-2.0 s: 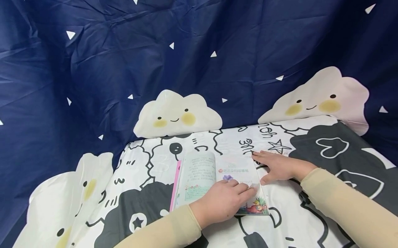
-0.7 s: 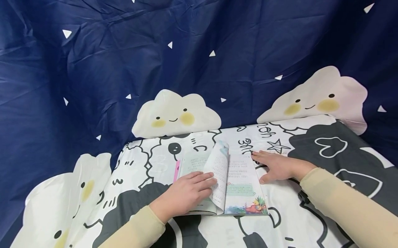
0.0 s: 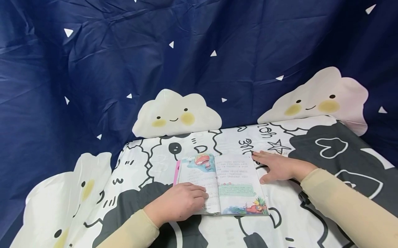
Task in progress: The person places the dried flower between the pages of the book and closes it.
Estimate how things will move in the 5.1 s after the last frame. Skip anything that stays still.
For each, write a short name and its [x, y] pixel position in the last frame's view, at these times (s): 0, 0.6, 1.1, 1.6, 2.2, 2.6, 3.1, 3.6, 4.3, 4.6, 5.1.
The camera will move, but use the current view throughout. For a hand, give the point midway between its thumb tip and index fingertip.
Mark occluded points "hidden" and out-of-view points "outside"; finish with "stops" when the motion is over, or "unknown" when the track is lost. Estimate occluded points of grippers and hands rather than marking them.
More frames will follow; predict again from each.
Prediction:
left hand: [205, 204] [202, 210] [217, 194] [216, 198] unknown
right hand: [259, 168] [259, 168] [259, 168] [260, 168] [267, 163] [277, 163] [281, 167] [278, 169] [281, 169] [282, 169] [278, 166]

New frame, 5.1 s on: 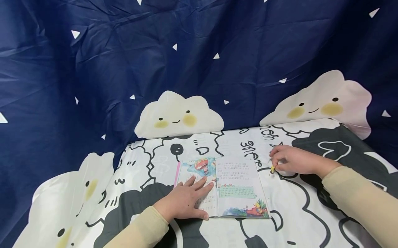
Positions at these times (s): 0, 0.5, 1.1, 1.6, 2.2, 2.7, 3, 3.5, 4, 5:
yellow dried flower: [272, 169] [261, 166] [241, 169] [237, 176] stops
right hand: [280, 169] [268, 166] [250, 170] [247, 175] [246, 177] [247, 173] [252, 169] [260, 168] [259, 170] unknown

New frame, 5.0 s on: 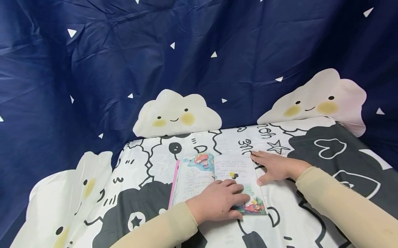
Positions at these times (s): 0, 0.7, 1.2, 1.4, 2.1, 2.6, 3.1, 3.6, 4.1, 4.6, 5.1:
left hand: [251, 208] [249, 204] [246, 184] [244, 179] [216, 180] [201, 189] [199, 204] [191, 205] [212, 198] stops

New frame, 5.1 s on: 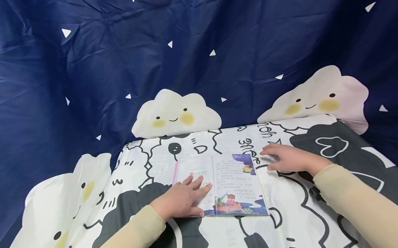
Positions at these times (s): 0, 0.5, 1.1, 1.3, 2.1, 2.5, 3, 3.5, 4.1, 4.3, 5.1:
pale thin dried flower sprig: hidden [278, 157] [278, 157] [278, 157] [278, 157] [279, 157] [281, 158] [280, 158] [274, 152] [266, 154] [237, 174]
right hand: [267, 161] [276, 155] [285, 150] [287, 151] [290, 153] [291, 154] [293, 155] [291, 153] [282, 145] [273, 147] [244, 167]

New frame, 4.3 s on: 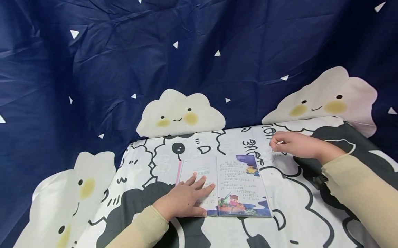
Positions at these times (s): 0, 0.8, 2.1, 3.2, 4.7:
pale thin dried flower sprig: [270, 156] [241, 175] [232, 181] stops
right hand: [278, 148] [248, 168] [238, 173] [259, 163] unknown

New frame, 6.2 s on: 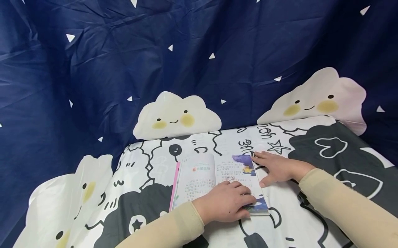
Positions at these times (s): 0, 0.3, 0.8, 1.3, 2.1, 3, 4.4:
left hand: [258, 208] [257, 200] [250, 192] [227, 185] [208, 197] [193, 213] [213, 195]

